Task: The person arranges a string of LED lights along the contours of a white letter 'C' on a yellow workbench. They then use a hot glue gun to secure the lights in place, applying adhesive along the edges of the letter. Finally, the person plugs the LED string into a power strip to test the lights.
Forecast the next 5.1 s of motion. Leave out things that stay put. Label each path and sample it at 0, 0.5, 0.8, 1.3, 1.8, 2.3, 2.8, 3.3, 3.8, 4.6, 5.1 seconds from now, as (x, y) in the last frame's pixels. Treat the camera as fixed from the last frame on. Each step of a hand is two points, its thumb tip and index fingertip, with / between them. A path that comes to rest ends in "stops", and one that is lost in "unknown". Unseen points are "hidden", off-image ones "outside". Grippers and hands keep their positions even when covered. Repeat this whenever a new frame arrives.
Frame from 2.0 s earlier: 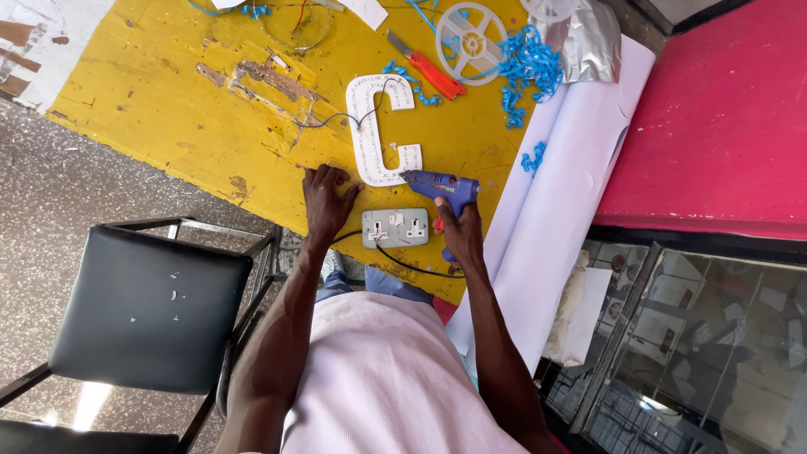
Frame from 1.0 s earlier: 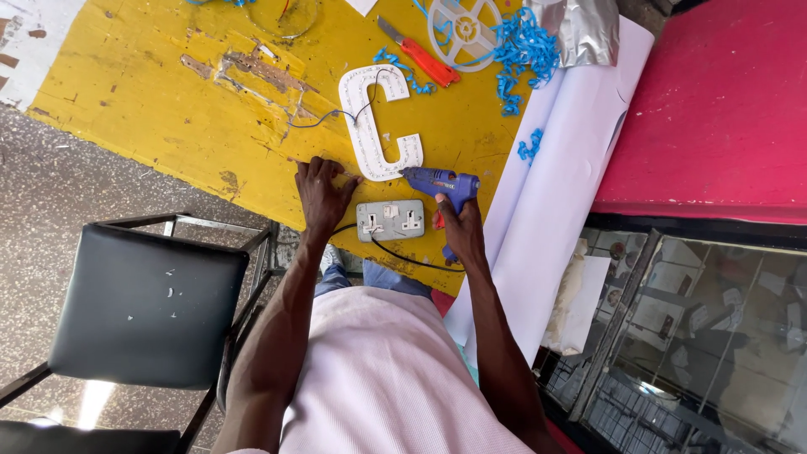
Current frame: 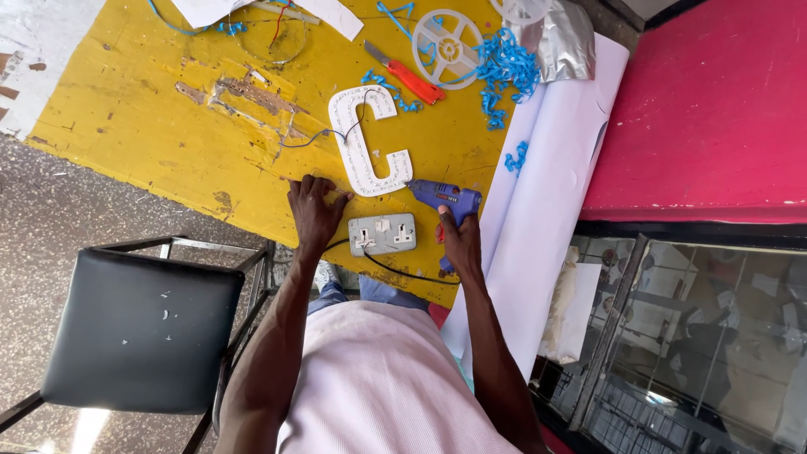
blue hot glue gun: (454, 202) (456, 197) (456, 196) (438, 185) (419, 151) (392, 118) (385, 105) (406, 100) (406, 101) (401, 103) (444, 110)
left hand: (352, 193)/(332, 191) (352, 193)/(331, 191) (352, 194)/(332, 191) (331, 183)/(327, 178) (333, 161)/(329, 152) (340, 161)/(334, 157) stops
right hand: (442, 206)/(443, 218) (444, 204)/(446, 213) (444, 202)/(446, 209) (431, 188)/(429, 196) (418, 153)/(412, 164) (389, 123)/(391, 130) (375, 117)/(379, 125) (401, 110)/(400, 118) (394, 112)/(398, 121) (392, 115)/(397, 123) (439, 116)/(433, 123)

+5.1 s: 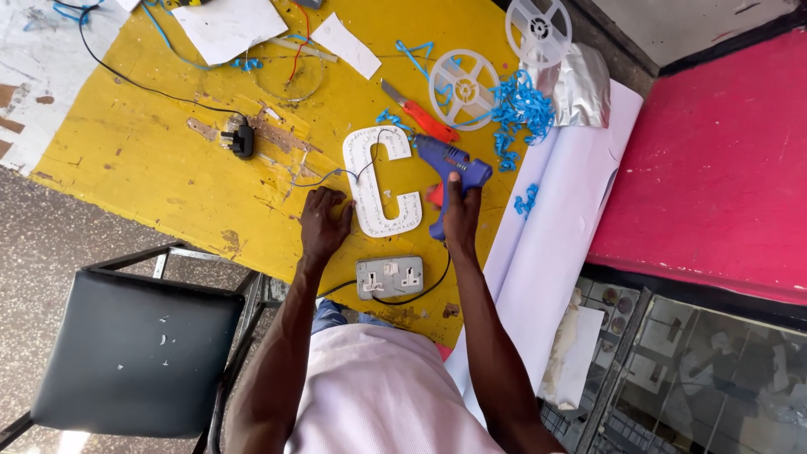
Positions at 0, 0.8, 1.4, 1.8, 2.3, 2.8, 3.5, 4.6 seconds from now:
blue hot glue gun: (460, 166) (456, 176) (453, 176) (448, 162) (446, 153) (441, 156) (445, 162) (464, 185)
left hand: (353, 201)/(344, 201) (353, 202)/(345, 201) (354, 202)/(346, 200) (353, 201)/(346, 201) (354, 202)/(346, 202) (355, 201)/(347, 201) (354, 202)/(345, 201) (274, 188)/(251, 171)
right hand: (455, 174)/(448, 177) (446, 187)/(450, 183) (440, 187)/(445, 183) (446, 172)/(447, 164) (438, 164)/(440, 159) (432, 168)/(434, 162) (438, 175)/(443, 165) (438, 212)/(437, 213)

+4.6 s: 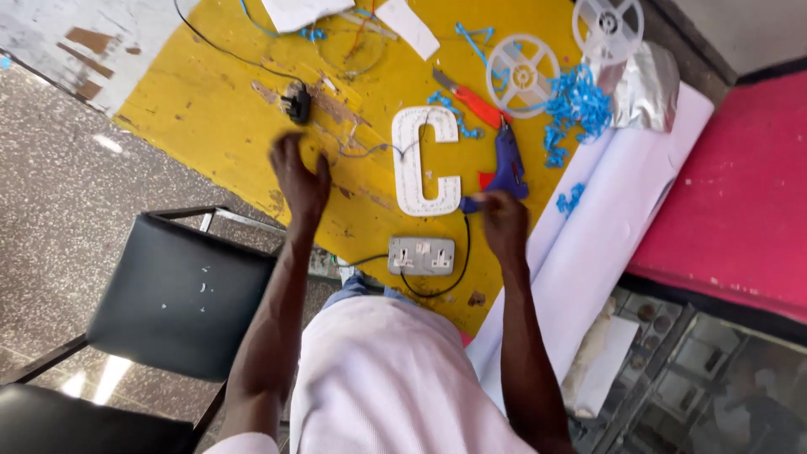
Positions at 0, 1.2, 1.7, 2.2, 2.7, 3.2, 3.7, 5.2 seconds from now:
grey double socket power strip: (421, 255) (421, 255) (373, 218) (358, 213) (354, 216) stops
black plug adapter with cord: (296, 103) (369, 218) (409, 217) (382, 214) (367, 210) (367, 211) hidden (360, 224)
left hand: (324, 153)/(305, 134) (374, 244)/(355, 189) (368, 242)/(365, 195) (359, 243)/(341, 202) (360, 242)/(342, 202) (360, 243)/(339, 198) (357, 247)/(344, 208) (352, 244)/(350, 207)
right hand: (479, 196)/(477, 197) (379, 222)/(375, 194) (406, 216)/(413, 196) (378, 213)/(383, 188) (361, 215)/(362, 190) (366, 183)/(373, 164) (355, 171)/(359, 187) (357, 220)/(379, 186)

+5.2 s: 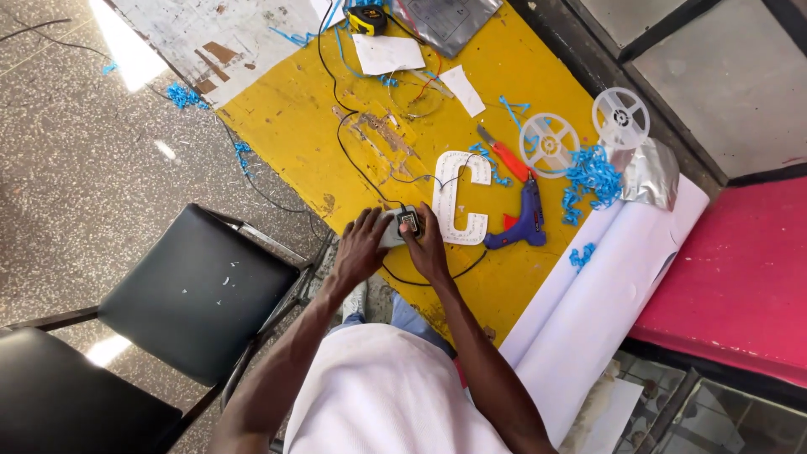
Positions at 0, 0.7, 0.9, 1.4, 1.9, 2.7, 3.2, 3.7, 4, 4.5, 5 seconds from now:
white letter C with LED strip: (445, 197) (445, 197) (445, 197) (445, 197) (449, 192) (448, 206) (418, 215) (413, 233) (421, 245) (418, 220) (407, 250)
grey double socket power strip: (393, 228) (375, 226) stops
left hand: (387, 250)/(394, 216) (413, 201)/(432, 200) (410, 196)/(426, 199) (388, 188)/(394, 185) (430, 197)/(433, 193) (436, 201)/(451, 193) (405, 211)/(424, 200) (404, 225)/(414, 216) (413, 235)/(424, 227) (413, 237)/(421, 215) (395, 267)/(390, 237)
right hand: (402, 224)/(423, 202) (407, 232)/(413, 210) (409, 233)/(418, 212) (434, 225)/(460, 204) (437, 221)/(467, 193) (538, 250)/(540, 246) (477, 244)/(470, 239) (481, 241)/(491, 226) (500, 259)/(506, 243) (521, 238)/(486, 227) (496, 219)/(468, 221)

